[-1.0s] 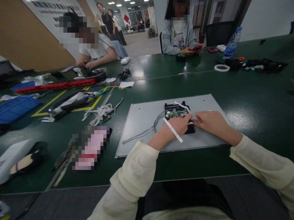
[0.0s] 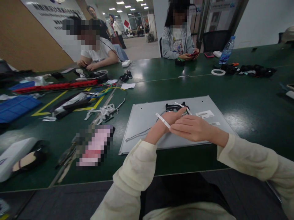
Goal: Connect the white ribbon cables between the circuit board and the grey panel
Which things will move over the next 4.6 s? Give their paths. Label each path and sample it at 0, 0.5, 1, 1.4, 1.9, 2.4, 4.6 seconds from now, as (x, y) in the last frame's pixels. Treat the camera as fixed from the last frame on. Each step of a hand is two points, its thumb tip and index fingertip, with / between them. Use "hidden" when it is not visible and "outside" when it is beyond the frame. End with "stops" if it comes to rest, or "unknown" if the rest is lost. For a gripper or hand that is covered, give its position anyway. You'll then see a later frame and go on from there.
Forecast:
white ribbon strip: (164, 122) (169, 102) (158, 115) (157, 117) (155, 121) (156, 122) (157, 124)
left hand: (180, 119)/(184, 110) (161, 128)/(163, 117) (155, 129)/(160, 122) (154, 128)/(159, 122) (153, 128)/(156, 120) (154, 127)/(157, 118) (152, 120)/(151, 109)
right hand: (177, 132)/(170, 134) (175, 107)/(171, 106) (164, 118)/(161, 117) (162, 123)/(160, 122) (161, 127)/(158, 126) (161, 129)/(157, 128) unknown

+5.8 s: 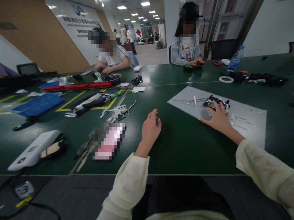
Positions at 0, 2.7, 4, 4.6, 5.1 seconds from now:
grey metal panel: (223, 114) (246, 102) stops
circuit board in black frame with cables: (217, 104) (250, 100) (186, 118) stops
white ribbon strip: (195, 100) (195, 100) (195, 100) (230, 94) (212, 94)
left hand: (159, 120)/(158, 110) (191, 124)/(191, 125) (182, 114)/(180, 110) stops
right hand: (201, 119)/(206, 109) (259, 98)/(259, 96) (191, 116)/(191, 117) (227, 90)/(226, 89) unknown

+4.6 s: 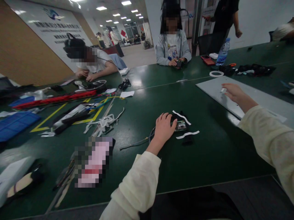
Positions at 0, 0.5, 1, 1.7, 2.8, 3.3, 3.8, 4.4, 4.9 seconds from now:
grey metal panel: (246, 103) (246, 103) (246, 103) (246, 103) (254, 104) (253, 102) (243, 106) (223, 115) (199, 123)
circuit board in black frame with cables: (179, 125) (179, 125) (179, 125) (179, 124) (178, 127) (177, 125) (177, 119) (178, 116) (177, 114)
white ribbon strip: (223, 90) (206, 93) (180, 98) (157, 132) (157, 133) (153, 133) (151, 132) stops
left hand: (177, 120)/(173, 116) (176, 120)/(173, 116) (176, 120)/(174, 116) (176, 121)/(174, 116) (179, 135)/(176, 116) (177, 132)/(174, 112) (176, 128)/(171, 107) (176, 126)/(171, 104) (176, 125)/(170, 102)

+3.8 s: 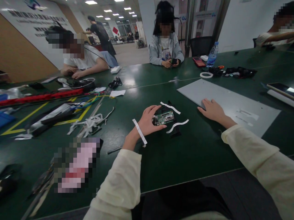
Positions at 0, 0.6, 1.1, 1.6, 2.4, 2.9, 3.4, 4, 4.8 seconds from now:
grey metal panel: (227, 106) (209, 114) (187, 122) (178, 125) stops
circuit board in black frame with cables: (165, 119) (165, 116) (165, 114) (170, 115) (177, 116) (176, 118) stops
white ribbon strip: (140, 132) (139, 132) (137, 132) (147, 128) (156, 127) (144, 125) (143, 126) (144, 126) (159, 124)
left hand: (165, 127)/(161, 107) (166, 126)/(161, 104) (165, 124)/(160, 102) (171, 124)/(166, 105) (178, 125)/(173, 105) (167, 127)/(164, 108) (166, 128)/(163, 108) (166, 128)/(164, 108) (174, 112)/(176, 106)
right hand: (198, 108)/(202, 102) (188, 126)/(188, 113) (180, 153)/(173, 136) (181, 160)/(176, 160) (187, 144)/(179, 145) (200, 111)/(199, 105) (197, 114)/(195, 107) (195, 116)/(192, 110) (191, 120)/(185, 113)

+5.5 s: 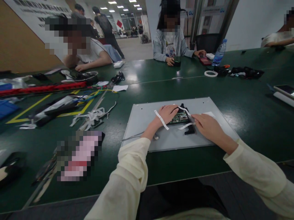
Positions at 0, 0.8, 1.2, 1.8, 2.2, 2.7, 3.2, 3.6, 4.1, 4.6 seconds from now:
white ribbon strip: (161, 120) (162, 136) (152, 143) (145, 150) (165, 101) (157, 113) (151, 124) (151, 122) (150, 124) (153, 127)
left hand: (178, 109)/(179, 107) (182, 129)/(187, 131) (174, 133)/(179, 135) (169, 134)/(173, 135) (158, 139)/(159, 127) (150, 137)/(155, 127) (148, 138)/(153, 132) (152, 135)/(153, 134) (149, 133)/(153, 127) (151, 131)/(152, 122)
right hand: (196, 121)/(190, 117) (196, 121)/(194, 120) (199, 121)/(193, 117) (155, 170)/(152, 169) (172, 111)/(166, 107) (161, 121)/(157, 117) (158, 133)/(152, 130) (158, 131)/(152, 129) (157, 135)/(153, 134) (155, 155)/(153, 138)

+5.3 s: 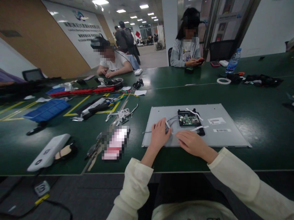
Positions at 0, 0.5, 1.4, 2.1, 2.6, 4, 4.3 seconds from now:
left hand: (169, 129)/(166, 119) (163, 129)/(164, 121) (163, 128)/(165, 123) (164, 130)/(166, 124) (173, 134)/(175, 129) (179, 142)/(183, 135) (180, 143)/(183, 136)
right hand: (179, 141)/(174, 138) (207, 126)/(203, 124) (200, 132)/(196, 130) (196, 138)/(194, 137) (200, 137)/(195, 137) (192, 147)/(186, 132) (193, 145)/(190, 127)

